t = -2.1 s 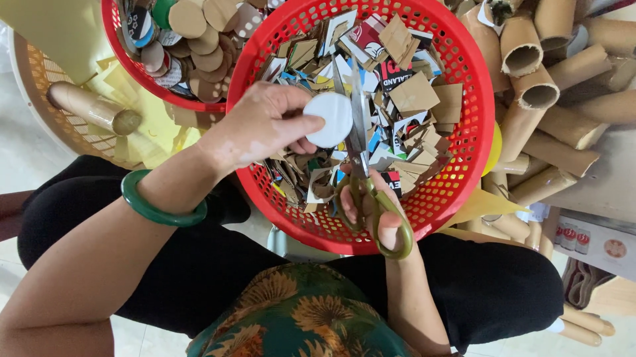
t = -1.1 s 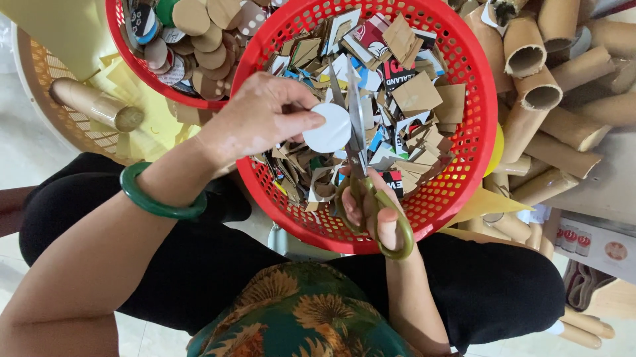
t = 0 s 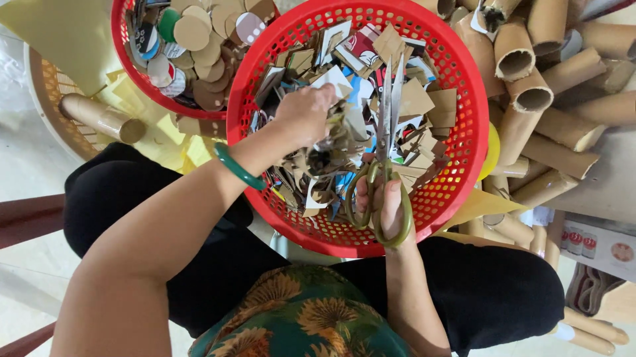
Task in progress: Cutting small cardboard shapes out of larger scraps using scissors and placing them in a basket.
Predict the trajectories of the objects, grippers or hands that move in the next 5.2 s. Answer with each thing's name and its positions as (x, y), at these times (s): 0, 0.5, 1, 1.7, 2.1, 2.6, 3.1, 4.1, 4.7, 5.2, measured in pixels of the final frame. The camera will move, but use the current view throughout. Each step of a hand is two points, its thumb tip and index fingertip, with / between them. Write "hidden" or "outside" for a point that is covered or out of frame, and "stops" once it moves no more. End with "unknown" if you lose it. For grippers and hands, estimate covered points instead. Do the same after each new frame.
scissors with olive-green handles: (384, 154) (376, 160) (366, 162) (360, 164) (361, 166) (356, 171) stops
brown cardboard piece with yellow label: hidden (321, 112) (331, 108) (331, 117) (332, 130) (322, 144) (314, 146) (316, 119) (321, 121) (326, 131)
left hand: (325, 124)/(327, 103) (317, 118)/(312, 101) (321, 111)/(321, 97) (323, 117)/(322, 104) (326, 123)/(332, 109) (324, 131)/(322, 126) (324, 130)/(313, 123) (314, 117)/(314, 95) (320, 120)/(316, 106) (328, 136)/(334, 130)
right hand: (399, 181)/(367, 156) (386, 191)/(359, 159) (389, 221)/(352, 153) (379, 217)/(344, 169) (399, 223)/(343, 169) (394, 229)/(337, 169) (394, 229)/(334, 172) (394, 215)/(339, 171) (383, 217)/(334, 172) (387, 220)/(333, 174)

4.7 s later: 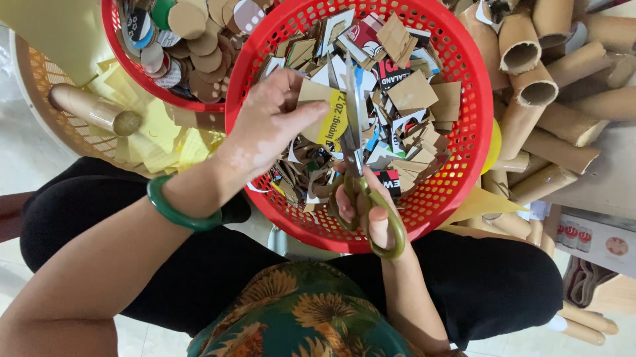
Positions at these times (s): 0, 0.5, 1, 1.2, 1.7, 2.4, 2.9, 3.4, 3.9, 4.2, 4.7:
scissors with olive-green handles: (357, 162) (358, 164) (355, 169) (358, 167) (353, 169) (354, 169) (348, 172) (357, 168) (406, 145) (394, 145) (378, 148)
brown cardboard piece with yellow label: (323, 112) (327, 123) (324, 140) (321, 133) (320, 133) (318, 141) (318, 145) (317, 134) (203, 30) (194, 16) (194, 16)
left hand: (323, 112)/(319, 97) (331, 129)/(336, 123) (332, 146)/(336, 128) (324, 138)/(325, 130) (324, 134)/(328, 123) (320, 141)/(324, 123) (313, 142)/(318, 129) (311, 129)/(310, 123) (200, 18)/(181, 14) (267, 69)/(266, 55) (305, 66)/(304, 62)
right hand: (387, 214)/(335, 166) (391, 217)/(335, 168) (395, 227)/(333, 167) (395, 217)/(337, 173) (390, 227)/(332, 165) (392, 223)/(334, 173) (378, 231)/(334, 167) (385, 220)/(340, 176) (422, 178)/(384, 148) (404, 174)/(379, 144) (402, 189)/(360, 148)

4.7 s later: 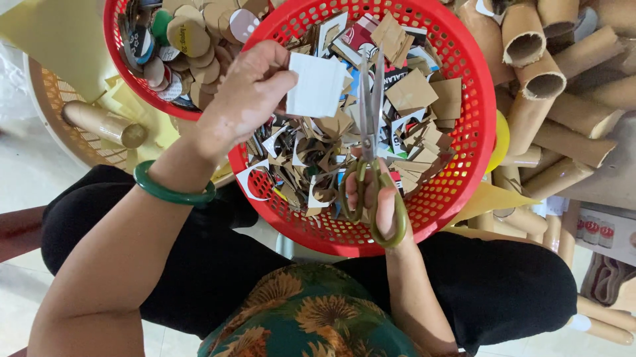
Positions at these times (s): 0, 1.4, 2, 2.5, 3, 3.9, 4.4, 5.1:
scissors with olive-green handles: (370, 151) (352, 162) (351, 163) (350, 164) (350, 163) (350, 163) (352, 164) (346, 166)
white cardboard piece: (315, 85) (308, 117) (307, 117) (313, 123) (316, 129) (317, 124) (312, 119) (315, 133)
left hand: (294, 76)/(294, 73) (314, 112)/(306, 92) (313, 102)/(304, 83) (324, 123)/(328, 112) (327, 131)/(325, 117) (328, 135)/(329, 129) (320, 129)/(326, 115) (317, 143)/(317, 138)
right hand: (393, 190)/(354, 152) (375, 217)/(336, 166) (376, 216)/(335, 168) (383, 215)/(334, 167) (385, 216)/(334, 165) (382, 216)/(332, 166) (382, 216)/(336, 168) (376, 216)/(332, 165)

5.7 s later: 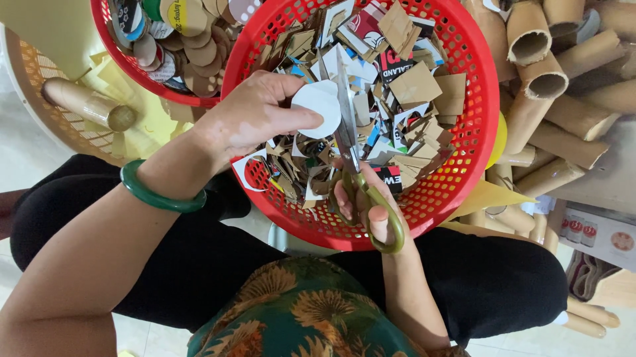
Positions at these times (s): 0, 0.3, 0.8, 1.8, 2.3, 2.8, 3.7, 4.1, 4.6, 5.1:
scissors with olive-green handles: (353, 159) (356, 156) (354, 160) (354, 162) (354, 163) (349, 164) (382, 141) (383, 140) (383, 139) (388, 139)
white cardboard piece: (316, 110) (326, 121) (321, 124) (322, 126) (316, 123) (311, 133) hidden hidden hidden hidden
left hand: (319, 121)/(331, 111) (324, 133)/(332, 128) (316, 129)/(327, 122) (323, 125)/(331, 117) (318, 121)/(324, 118) (315, 132)/(313, 125) (285, 60)/(284, 20) (328, 81)/(329, 25) (327, 83)/(334, 51) (334, 71)/(329, 71)
right hand: (385, 214)/(334, 161) (395, 218)/(335, 156) (388, 212)/(336, 157) (393, 220)/(331, 155) (388, 216)/(335, 166) (373, 191)/(334, 167) (390, 172)/(365, 142) (389, 170)/(369, 141) (385, 171)/(368, 142) (390, 171)/(373, 140)

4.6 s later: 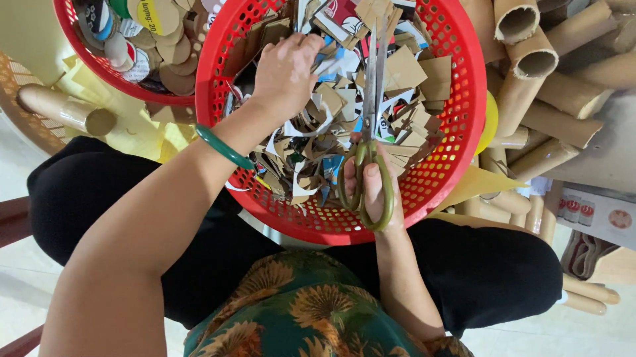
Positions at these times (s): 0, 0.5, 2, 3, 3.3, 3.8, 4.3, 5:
scissors with olive-green handles: (370, 132) (375, 132) (366, 132) (349, 139) (352, 142) (352, 142) (343, 143) (344, 142)
plain brown cardboard piece: hidden (304, 49) (309, 70) (316, 93) (313, 93) (306, 94) (306, 104) (306, 97)
left hand: (313, 77)/(317, 44) (315, 65)/(311, 66) (308, 69)/(316, 51) (324, 94)/(329, 79) (319, 95)/(327, 80) (308, 95)/(314, 70) (313, 105)/(311, 81) (311, 95)/(303, 71)
right hand: (372, 165)/(356, 136) (377, 165)/(361, 133) (385, 181)/(353, 128) (364, 196)/(337, 134) (375, 200)/(337, 139) (392, 194)/(332, 137) (366, 201)/(331, 139) (368, 197)/(327, 147)

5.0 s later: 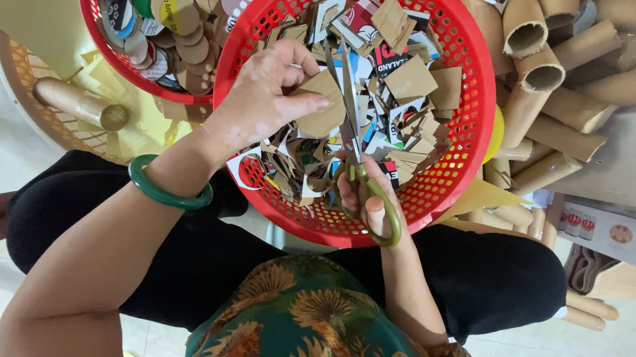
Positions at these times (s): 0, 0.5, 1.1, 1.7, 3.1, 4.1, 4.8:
scissors with olive-green handles: (355, 151) (353, 152) (354, 148) (354, 149) (355, 150) (347, 151) (395, 123)
plain brown cardboard piece: (320, 105) (315, 111) (321, 101) (322, 105) (319, 110) (306, 114) hidden
left hand: (326, 104)/(318, 80) (325, 103)/(320, 86) (330, 107)/(336, 93) (328, 112)/(331, 100) (321, 113)/(325, 94) (308, 104)/(304, 95) (278, 41)/(275, 17)
right hand: (378, 207)/(336, 155) (386, 211)/(335, 148) (371, 204)/(339, 142) (377, 207)/(338, 139) (387, 203)/(337, 151) (380, 207)/(333, 153) (415, 152)/(376, 124)

